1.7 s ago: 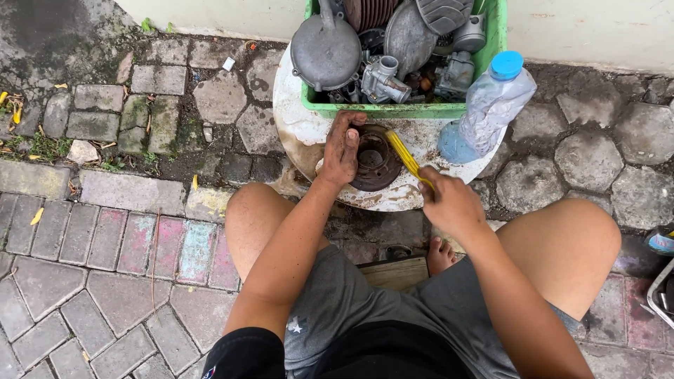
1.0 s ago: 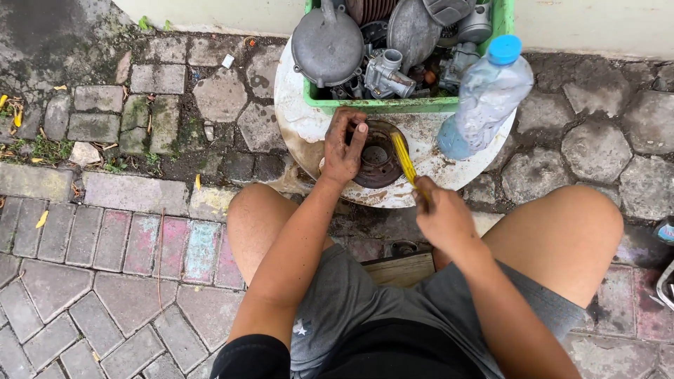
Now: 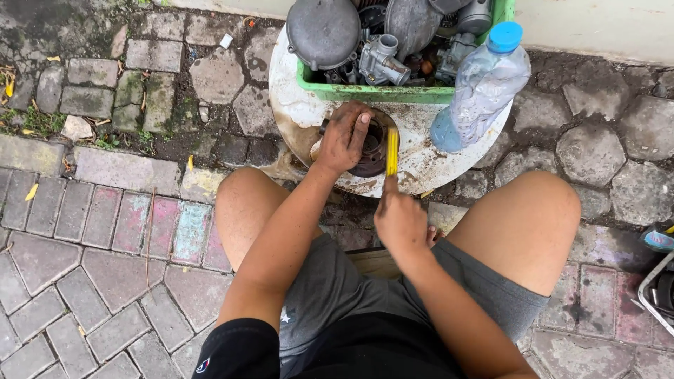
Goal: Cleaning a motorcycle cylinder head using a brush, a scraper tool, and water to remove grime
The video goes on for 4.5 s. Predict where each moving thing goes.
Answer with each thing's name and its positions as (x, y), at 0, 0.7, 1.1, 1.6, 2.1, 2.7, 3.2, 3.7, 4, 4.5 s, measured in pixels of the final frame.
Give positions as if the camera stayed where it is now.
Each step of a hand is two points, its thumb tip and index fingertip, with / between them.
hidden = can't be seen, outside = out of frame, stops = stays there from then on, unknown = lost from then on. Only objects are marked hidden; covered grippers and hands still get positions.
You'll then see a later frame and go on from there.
yellow wire brush: (392, 174) (371, 181) (371, 177) (360, 195) (385, 184) (358, 187) (350, 184) (384, 180) (362, 166) (287, 125)
crumpled plastic bottle with blue cap: (483, 88) (483, 88) (483, 88) (483, 88) (483, 88) (483, 88) (483, 88) (483, 88) (483, 88) (487, 103)
left hand: (363, 111)/(377, 108) (382, 127)/(384, 115) (384, 131)/(383, 115) (386, 137)/(382, 116) (386, 137)/(383, 119) (382, 129)/(385, 118) (373, 118)/(383, 120) (369, 135)/(368, 123) (370, 152)/(374, 155) (273, 103)/(284, 115)
right hand: (384, 202)/(387, 189) (359, 209)/(360, 197) (362, 193)/(363, 190) (354, 205)/(354, 208) (388, 189)/(391, 181) (355, 186)/(349, 192) (350, 187)/(339, 190) (378, 187)/(371, 189) (385, 180)/(383, 171) (443, 133)/(471, 116)

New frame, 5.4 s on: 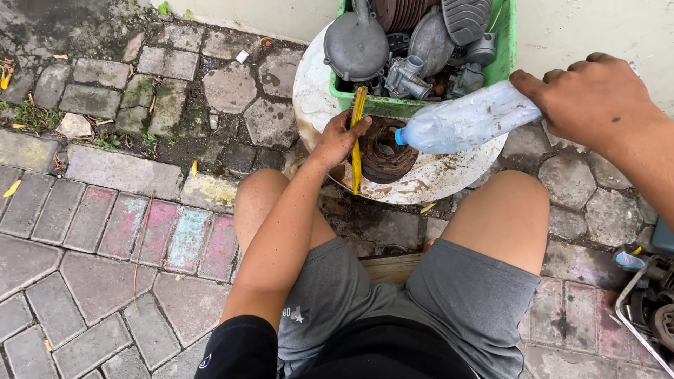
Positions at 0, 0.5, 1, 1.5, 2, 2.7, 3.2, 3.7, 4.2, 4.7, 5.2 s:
crumpled plastic bottle with blue cap: (490, 113) (498, 93) (495, 97) (506, 109) (503, 123) (496, 120) (498, 115) (493, 89) (493, 92) (492, 89) (498, 101)
left hand: (371, 117)/(362, 111) (374, 129)/(366, 130) (373, 131)/(366, 136) (372, 132)/(366, 138) (372, 131)/(356, 120) (372, 132)/(361, 124) (371, 131)/(355, 121) (371, 132)/(355, 122) (372, 133)/(365, 136) stops
right hand: (562, 106)/(521, 79) (566, 76)/(535, 48) (564, 81)/(531, 50) (569, 90)/(539, 65) (565, 101)/(535, 79) (560, 110)/(528, 71) (566, 120)/(529, 65) (567, 71)/(528, 44) (566, 69)/(524, 43) (564, 69)/(525, 44) (567, 83)/(530, 58)

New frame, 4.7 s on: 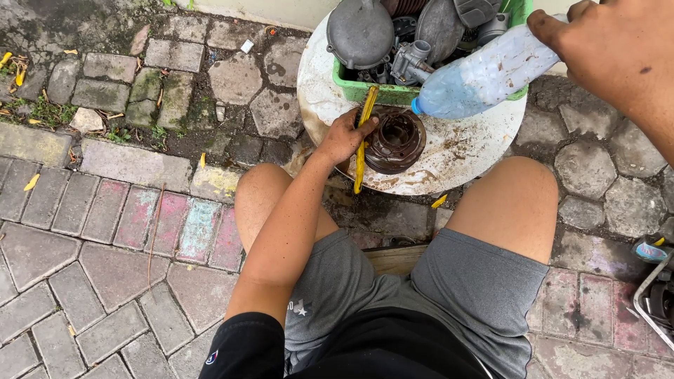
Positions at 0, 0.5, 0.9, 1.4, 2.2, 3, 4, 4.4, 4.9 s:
yellow wire brush: (362, 139) (362, 139) (362, 138) (361, 138) (360, 137) (358, 134) (347, 128) (321, 129) (301, 134)
crumpled plastic bottle with blue cap: (504, 67) (512, 80) (513, 89) (506, 100) (504, 102) (490, 108) (479, 116) (465, 132) (418, 105)
left hand: (377, 118)/(367, 127) (377, 119)/(370, 125) (378, 118)/(367, 128) (377, 118)/(368, 114) (374, 117)/(365, 109) (371, 115)/(355, 102) (358, 107)/(350, 101) (330, 111)/(321, 118) (306, 113)/(303, 113)
right hand: (585, 42)/(541, 16) (588, 57)/(547, 31) (580, 62)/(543, 41) (564, 72)/(532, 55) (561, 83)/(526, 60) (549, 87)/(508, 60) (537, 94)/(493, 66) (524, 115)/(487, 90) (457, 92)/(450, 81)

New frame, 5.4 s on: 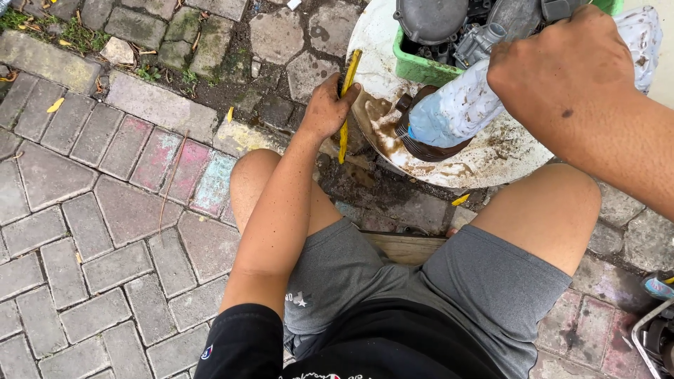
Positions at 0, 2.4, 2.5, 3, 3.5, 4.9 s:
yellow wire brush: (345, 105) (346, 103) (345, 104) (342, 102) (340, 103) (435, 109)
crumpled plastic bottle with blue cap: (484, 95) (485, 91) (484, 95) (458, 76) (450, 80) (568, 92)
left hand: (358, 85)/(343, 95) (358, 83)/(347, 93) (357, 83)/(345, 94) (353, 82)/(340, 93) (350, 82)/(337, 93) (457, 82)/(445, 95)
right hand: (546, 78)/(538, 84) (561, 63)/(553, 93) (563, 64)/(553, 94) (532, 53)/(523, 77) (514, 56)/(498, 64) (533, 118)/(563, 102)

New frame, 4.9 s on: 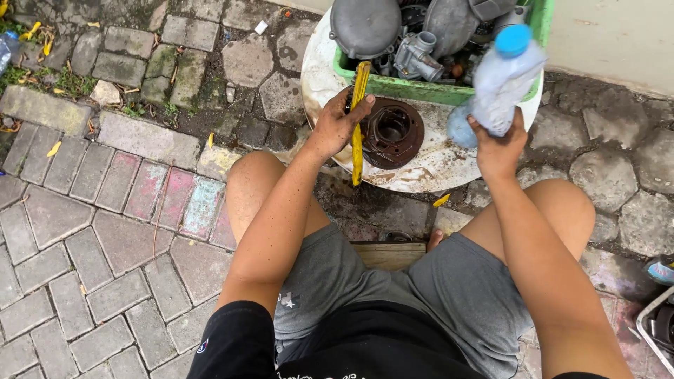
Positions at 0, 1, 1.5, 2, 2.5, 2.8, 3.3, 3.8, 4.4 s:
yellow wire brush: (358, 122) (415, 171) (424, 128) (419, 145) (424, 132) (423, 141) (409, 163) (418, 144) (392, 171)
crumpled plastic bottle with blue cap: (497, 89) (484, 100) stops
left hand: (371, 96)/(368, 108) (404, 108)/(410, 96) (394, 95)/(405, 97) (395, 88)/(405, 90) (407, 110)/(408, 92) (409, 139)/(400, 101) (433, 112)/(394, 101) (399, 104)/(406, 87) (421, 116)/(421, 101)
right hand: (468, 118)/(493, 100) (411, 184)/(417, 174) (419, 157)/(423, 140) (417, 167)/(424, 147) (416, 162)/(425, 138) (411, 174)/(420, 149) (404, 180)/(414, 159) (409, 162)/(416, 145) (383, 179)/(395, 162)

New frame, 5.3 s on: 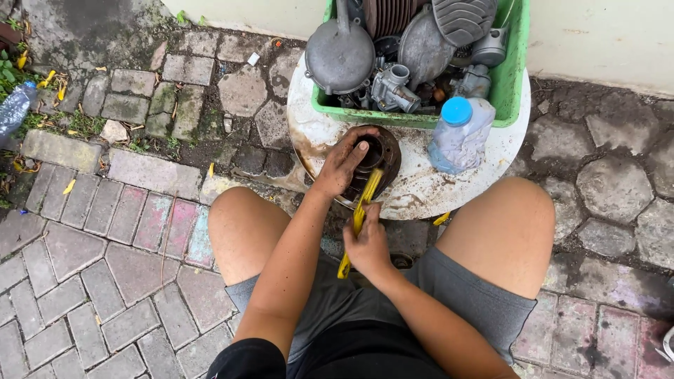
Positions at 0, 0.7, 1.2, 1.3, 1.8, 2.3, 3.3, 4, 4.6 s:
yellow wire brush: (359, 219) (372, 210) (380, 215) (375, 217) (352, 189) (343, 205) (337, 207) (345, 207) (380, 201)
rusty motorcycle cylinder head: (370, 160) (366, 163) (352, 164) (354, 164) (360, 161) (355, 164) stops
left hand: (364, 142)/(377, 132) (361, 140)/(377, 131) (345, 160)/(345, 129) (337, 181)/(346, 134) (331, 195)/(336, 143) (329, 192)/(334, 145) (330, 194)/(334, 149) (330, 194)/(332, 152) (326, 159)/(329, 152)
right hand: (353, 218)/(363, 204) (364, 219)/(374, 200) (384, 246)/(381, 222) (381, 245)/(376, 223) (355, 214)/(352, 201) (344, 229)/(345, 211) (334, 230)/(337, 216) (352, 228)/(348, 216) (385, 212)/(377, 208)

